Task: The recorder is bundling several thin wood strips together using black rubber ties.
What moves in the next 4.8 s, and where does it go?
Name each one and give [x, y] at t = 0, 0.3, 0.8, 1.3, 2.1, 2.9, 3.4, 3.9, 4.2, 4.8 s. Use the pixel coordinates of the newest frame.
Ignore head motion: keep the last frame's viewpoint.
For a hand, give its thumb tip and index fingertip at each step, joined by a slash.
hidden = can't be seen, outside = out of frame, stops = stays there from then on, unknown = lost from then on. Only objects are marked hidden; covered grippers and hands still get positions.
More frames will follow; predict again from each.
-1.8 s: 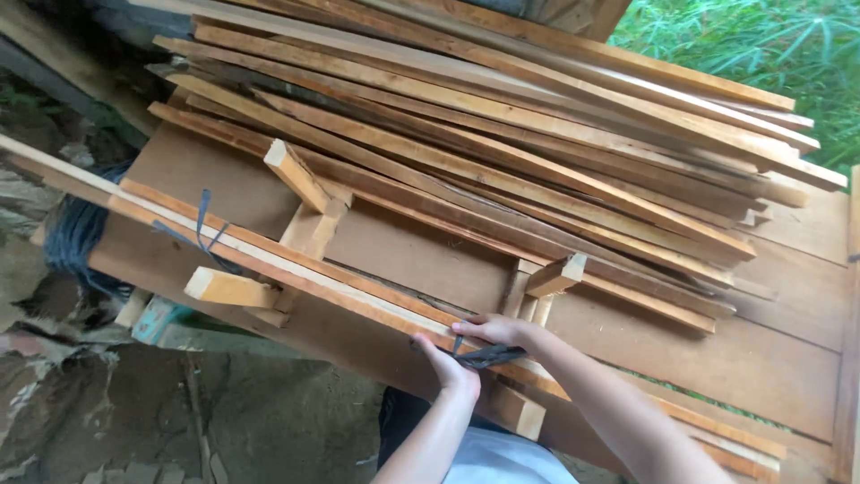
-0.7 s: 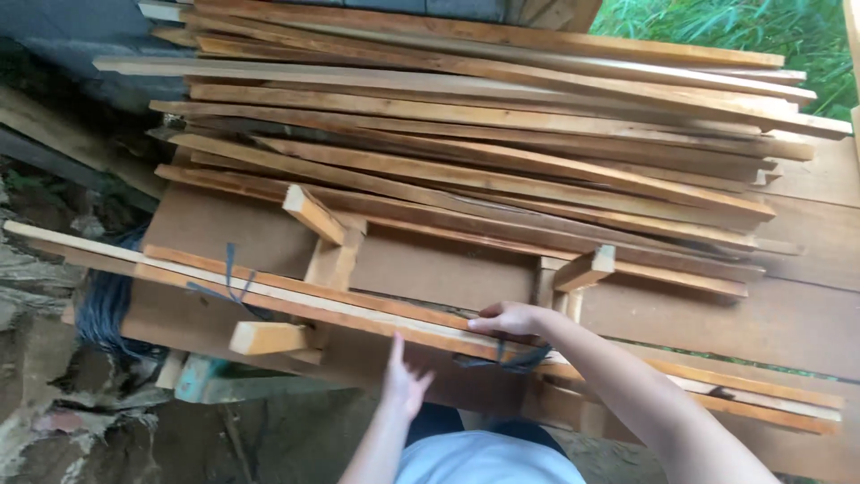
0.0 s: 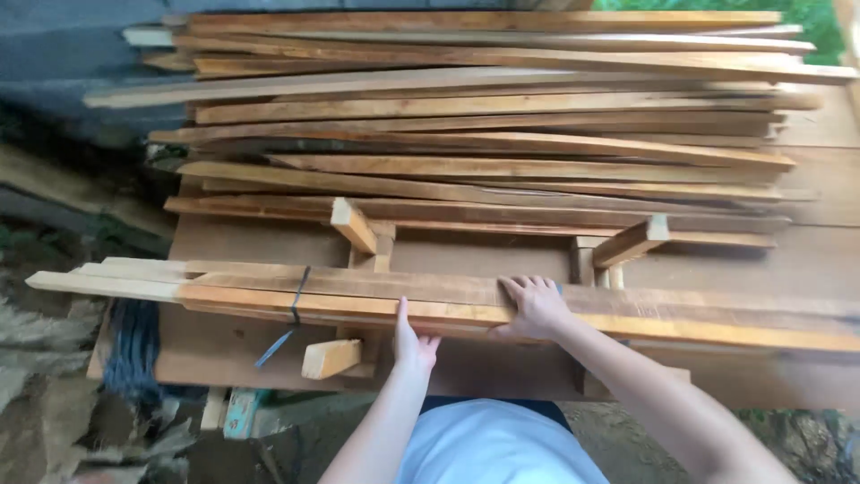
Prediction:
tied bundle of wood strips: [454, 301] [464, 295] [460, 293] [456, 300] [478, 298] [482, 301] [473, 302] [475, 300] [455, 291] [437, 283]
left hand: [404, 294]/[409, 320] [404, 296]/[412, 308] [408, 294]/[418, 308] [410, 313]/[425, 317] [493, 266]/[474, 284] [499, 283]/[493, 261] [469, 331]/[491, 284] [480, 330]/[496, 282] [463, 303]/[461, 273] [252, 279]/[278, 301]
right hand: [492, 341]/[499, 284] [498, 332]/[504, 267] [502, 330]/[506, 265] [497, 332]/[507, 268] [513, 262]/[533, 288] [515, 292]/[521, 268] [506, 329]/[507, 279] [508, 335]/[509, 277] [460, 288]/[459, 263] [290, 288]/[302, 262]

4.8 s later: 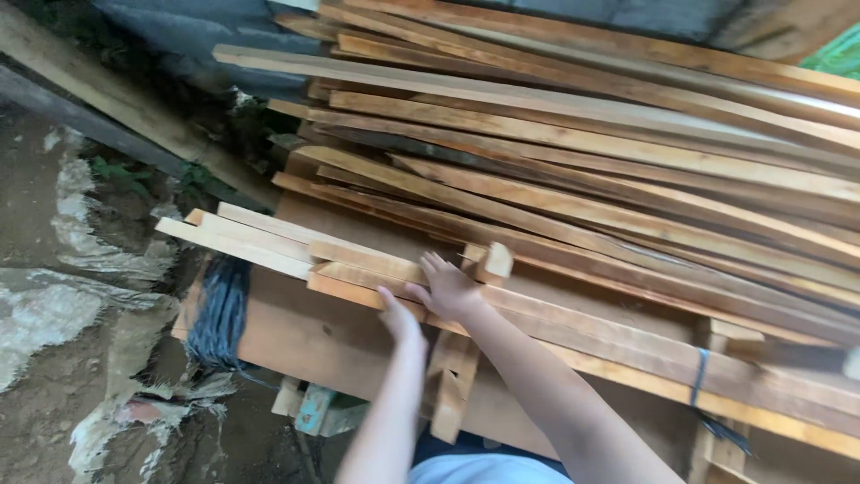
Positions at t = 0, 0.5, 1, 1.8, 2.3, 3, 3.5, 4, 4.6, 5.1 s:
tied bundle of wood strips: [571, 331] [569, 333] [576, 328] [597, 361] [598, 369] [585, 400] [591, 402] [591, 400] [593, 402] [578, 386]
left hand: [382, 273]/[389, 296] [385, 264]/[381, 286] [394, 267]/[388, 286] [598, 368]/[578, 315] [579, 368]/[568, 330] [560, 421]/[564, 374] [564, 420]/[567, 374] [588, 429]/[588, 381] [578, 430]/[579, 464] [502, 334]/[519, 353]
right hand: [410, 289]/[423, 262] [397, 280]/[431, 290] [412, 285]/[413, 254] [635, 371]/[651, 351] [628, 390]/[650, 356] [622, 451]/[641, 401] [633, 457]/[651, 396] [644, 455]/[671, 408] [610, 405]/[621, 384] [538, 374]/[543, 369]

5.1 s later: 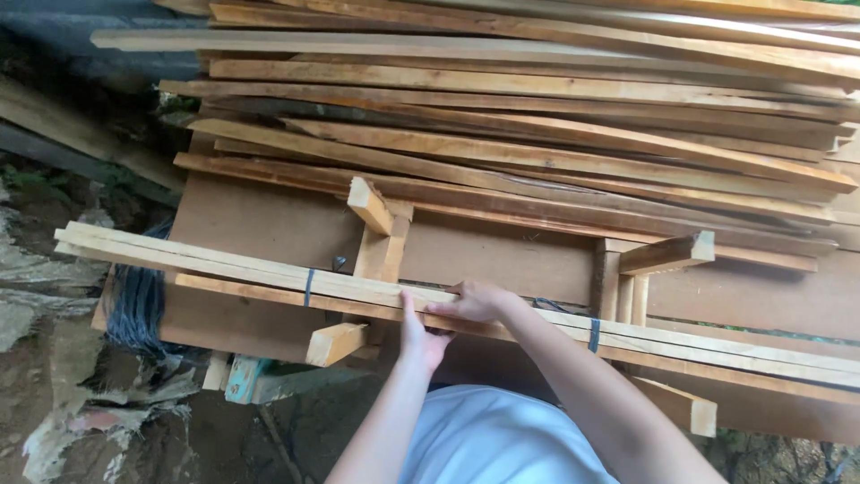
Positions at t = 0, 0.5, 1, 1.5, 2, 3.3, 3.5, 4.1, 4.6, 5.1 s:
tied bundle of wood strips: [477, 315] [479, 309] [471, 322] [442, 307] [468, 307] [483, 309] [486, 291] [487, 282] stops
left hand: [397, 280]/[428, 298] [379, 371]/[382, 363] [239, 309]/[272, 302] [218, 303]/[259, 287] [332, 267]/[329, 250] [465, 326]/[453, 296] [464, 318]/[458, 262] [452, 312]/[460, 247] [528, 280]/[517, 245] [571, 278]/[544, 276]
right hand: [435, 309]/[447, 307] [428, 293]/[439, 284] [276, 272]/[307, 279] [268, 269]/[310, 281] [435, 281]/[437, 276] [518, 330]/[517, 297] [527, 321]/[532, 265] [520, 323]/[533, 258] [586, 310]/[565, 328] [616, 282]/[575, 298]

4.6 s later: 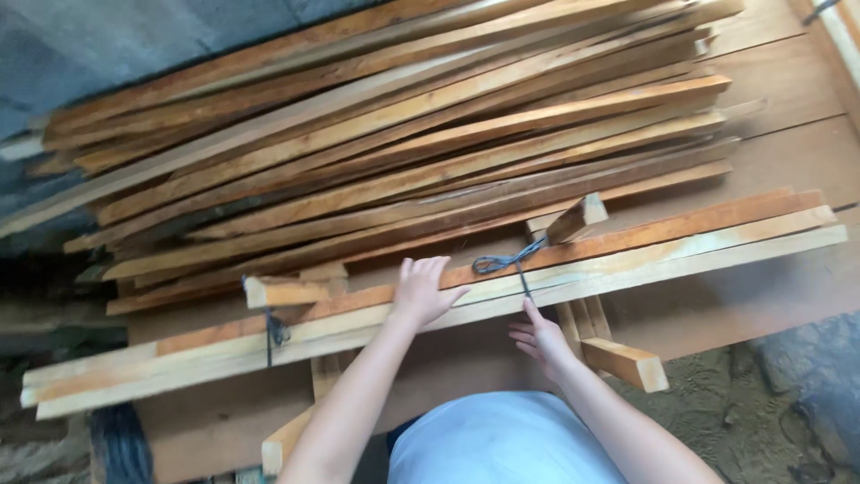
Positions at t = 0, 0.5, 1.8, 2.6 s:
left hand: [467, 288]/[449, 258] [504, 272]/[483, 276] [443, 337]/[418, 282] [357, 368]/[370, 348]
right hand: [527, 298]/[522, 317] [548, 258]/[523, 282] [469, 329]/[453, 267] [458, 266]/[488, 265]

